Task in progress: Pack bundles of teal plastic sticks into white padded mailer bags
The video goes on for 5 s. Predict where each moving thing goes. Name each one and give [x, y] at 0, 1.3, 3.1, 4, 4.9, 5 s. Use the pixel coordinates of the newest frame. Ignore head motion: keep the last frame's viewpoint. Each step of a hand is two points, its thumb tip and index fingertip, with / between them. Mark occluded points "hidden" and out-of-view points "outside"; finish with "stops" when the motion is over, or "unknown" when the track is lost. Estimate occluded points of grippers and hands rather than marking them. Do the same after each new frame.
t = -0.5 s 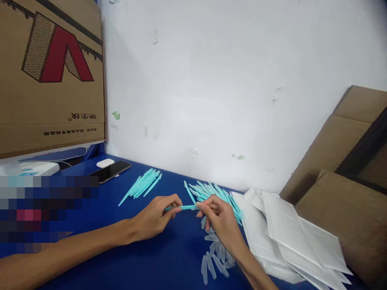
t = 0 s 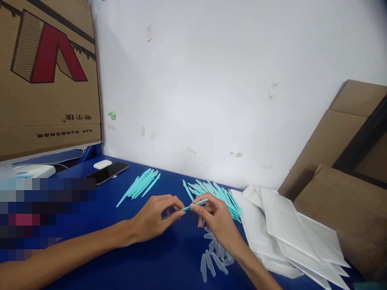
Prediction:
translucent plastic cap: [203, 220] [203, 220] hidden [204, 194] [202, 197] [203, 197]
left hand: [182, 213]/[183, 213] [147, 192]/[150, 195] [169, 193]/[172, 196] [175, 191]/[176, 193] [178, 195]/[178, 197] [180, 198]/[180, 199]
right hand: [192, 204]/[192, 205] [226, 192]/[226, 194] [209, 199]/[203, 201] [212, 192]/[207, 195] [209, 193]/[205, 196] [209, 192]/[205, 196]

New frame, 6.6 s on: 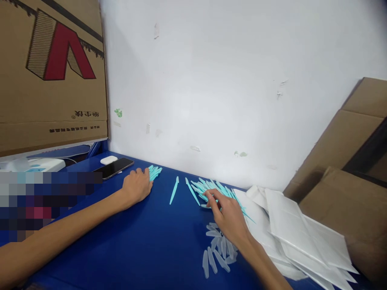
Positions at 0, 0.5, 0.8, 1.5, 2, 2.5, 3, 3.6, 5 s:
teal plastic stick: hidden hidden hidden [181, 186] [183, 192] [184, 192] [183, 194] [184, 200] [177, 196]
teal plastic stick: hidden hidden hidden [183, 190] [185, 197] [186, 197] [187, 199] [186, 204] [186, 197]
translucent plastic cap: hidden hidden [207, 214] [206, 208] [208, 195] [205, 195] [206, 194] [201, 195] hidden
left hand: [151, 180]/[145, 174] [154, 178]/[149, 180] [158, 176]/[155, 179] [177, 191]/[172, 199] [182, 197]/[174, 206] [182, 197]/[175, 206] [182, 198]/[175, 208] [186, 202]/[181, 214] [177, 196]/[176, 204]
right hand: [210, 194]/[204, 198] [208, 198]/[202, 203] [207, 212]/[204, 214] [207, 208]/[205, 207] [208, 192]/[211, 194] [206, 195]/[205, 195] [209, 191]/[208, 198] [202, 196]/[201, 203] [210, 203]/[207, 206]

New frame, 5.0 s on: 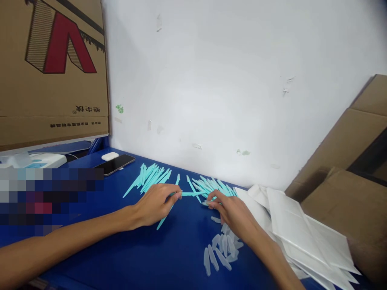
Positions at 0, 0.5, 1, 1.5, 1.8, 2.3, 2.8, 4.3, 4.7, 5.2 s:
teal plastic stick: [188, 194] [191, 199] [190, 206] [190, 205] [181, 201] [177, 203] [178, 207] stops
left hand: [179, 194]/[178, 202] [181, 198]/[179, 205] [179, 204]/[178, 209] [182, 205]/[177, 209] [179, 207]/[167, 214] [178, 207]/[165, 214] [162, 189]/[158, 190] [179, 183]/[180, 187] stops
right hand: [212, 201]/[209, 204] [211, 202]/[203, 189] [204, 212]/[193, 194] [201, 206]/[195, 194] [209, 196]/[204, 186] [210, 199]/[201, 193] [211, 199]/[203, 192] [216, 193]/[213, 190] [216, 193]/[212, 192] [218, 188]/[214, 187]

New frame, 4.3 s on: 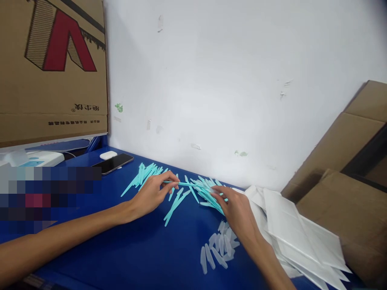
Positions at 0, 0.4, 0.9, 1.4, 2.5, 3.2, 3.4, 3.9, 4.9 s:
teal plastic stick: [172, 190] [172, 190] [172, 190] [172, 190] [172, 190] [172, 190] [172, 190] [172, 190] [180, 188]
teal plastic stick: [187, 184] [187, 185] [186, 184] [186, 188] [186, 185] [188, 203] [178, 183] [175, 191] [181, 193]
left hand: [177, 182]/[178, 186] [177, 182]/[178, 186] [176, 180]/[177, 184] [178, 182]/[178, 185] [178, 179]/[178, 181] [187, 204]/[186, 213] [177, 192]/[175, 196] [177, 201]/[177, 190] [168, 209]/[185, 199]
right hand: [214, 193]/[211, 190] [213, 193]/[210, 191] [216, 188]/[212, 186] [209, 192]/[207, 192] [208, 191]/[207, 190] [205, 194]/[205, 182] [208, 195]/[204, 186] [214, 199]/[216, 191] [215, 200]/[220, 187]

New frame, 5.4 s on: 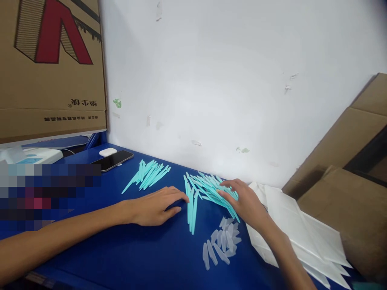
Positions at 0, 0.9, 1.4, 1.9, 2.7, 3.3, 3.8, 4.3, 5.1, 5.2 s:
teal plastic stick: hidden hidden [166, 180] [167, 180] [189, 185] [193, 191] [192, 198] [177, 186] [187, 195] [187, 195]
translucent plastic cap: hidden [210, 233] [204, 209] [203, 210] [214, 189] [207, 194] [200, 199] [180, 180] stops
left hand: [182, 209]/[191, 205] [160, 179]/[157, 176] [166, 188]/[165, 191] [159, 188]/[169, 181] [172, 188]/[191, 182] [174, 193]/[195, 189] [175, 199]/[192, 196] [175, 187]/[173, 186] [153, 182]/[156, 184] [152, 182]/[157, 183]
right hand: [220, 191]/[220, 186] [212, 238]/[215, 233] [205, 212]/[207, 213] [204, 209]/[206, 214] [218, 185]/[215, 190] [213, 190]/[209, 193] [204, 197]/[200, 201] [208, 191]/[202, 186] [213, 259]/[203, 239] [211, 260]/[202, 240]

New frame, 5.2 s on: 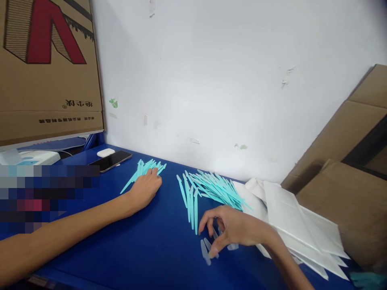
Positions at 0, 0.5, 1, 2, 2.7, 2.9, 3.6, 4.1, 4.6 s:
teal plastic stick: hidden hidden hidden [189, 189] [189, 189] [189, 188] [188, 195] [178, 191] [172, 202]
translucent plastic cap: [209, 246] [209, 235] [209, 227] [208, 190] [209, 188] [208, 187] [201, 194] [188, 190] [176, 187]
left hand: [151, 182]/[156, 182] [163, 181]/[156, 181] unknown
right hand: [210, 257]/[201, 238] [207, 245]/[206, 230] [205, 227]/[209, 222] [210, 189]/[209, 192] [210, 185]/[209, 187] [211, 185]/[209, 187] [203, 193]/[200, 194] [207, 189]/[205, 187] [209, 210]/[210, 213]

